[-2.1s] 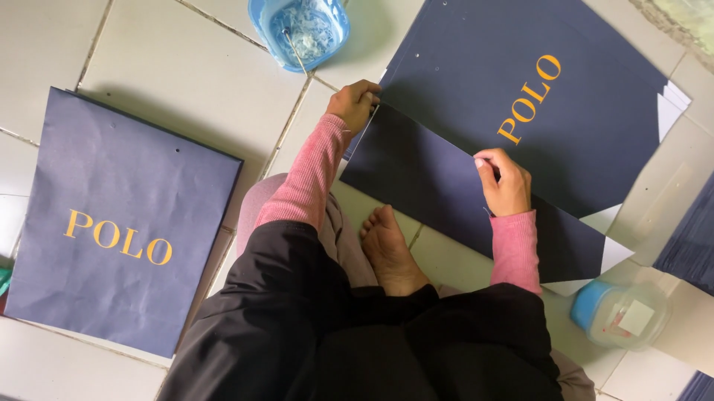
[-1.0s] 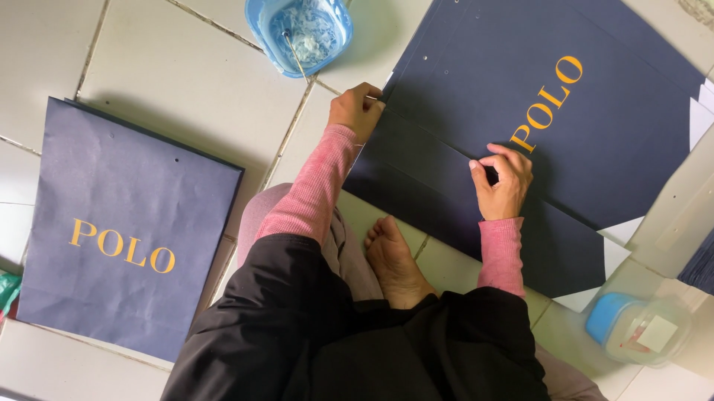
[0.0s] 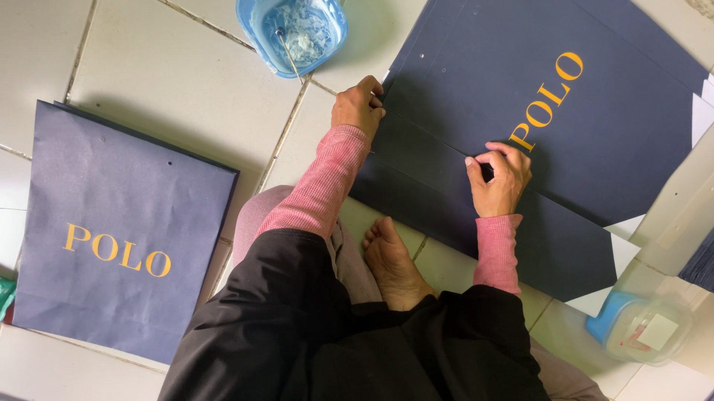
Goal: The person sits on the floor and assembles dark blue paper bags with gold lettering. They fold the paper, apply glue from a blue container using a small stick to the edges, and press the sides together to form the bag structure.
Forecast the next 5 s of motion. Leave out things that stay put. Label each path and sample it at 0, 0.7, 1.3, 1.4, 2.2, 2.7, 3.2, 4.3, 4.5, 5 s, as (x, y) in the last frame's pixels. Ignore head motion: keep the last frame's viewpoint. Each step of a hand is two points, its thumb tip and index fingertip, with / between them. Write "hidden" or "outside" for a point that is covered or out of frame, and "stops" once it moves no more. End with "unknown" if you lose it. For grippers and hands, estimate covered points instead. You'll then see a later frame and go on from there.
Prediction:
left hand: (379, 113)/(379, 95) (380, 114)/(379, 93) (400, 173)/(390, 130) (402, 173)/(390, 130) (415, 171)/(415, 132) (417, 169)/(416, 131) (416, 170)/(416, 131) (433, 192)/(426, 142) (461, 212)/(465, 168) (393, 143)/(371, 112)
right hand: (470, 160)/(478, 163) (469, 159)/(476, 166) (469, 161)/(479, 164) (469, 161)/(479, 164) (495, 180)/(505, 183) stops

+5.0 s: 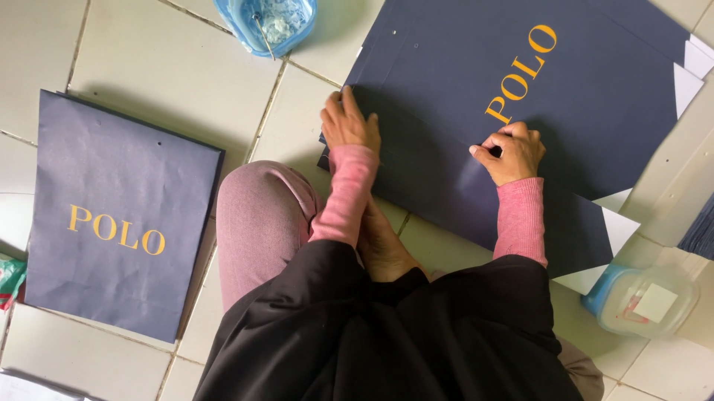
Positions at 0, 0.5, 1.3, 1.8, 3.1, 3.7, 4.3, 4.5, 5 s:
left hand: (375, 119)/(350, 88) (360, 99)/(355, 89) (367, 89)/(364, 89) (362, 85)/(361, 86) (369, 117)/(369, 93) (379, 130)/(382, 96) (389, 136)/(391, 98) (397, 138)/(396, 99) (437, 168)/(445, 133)

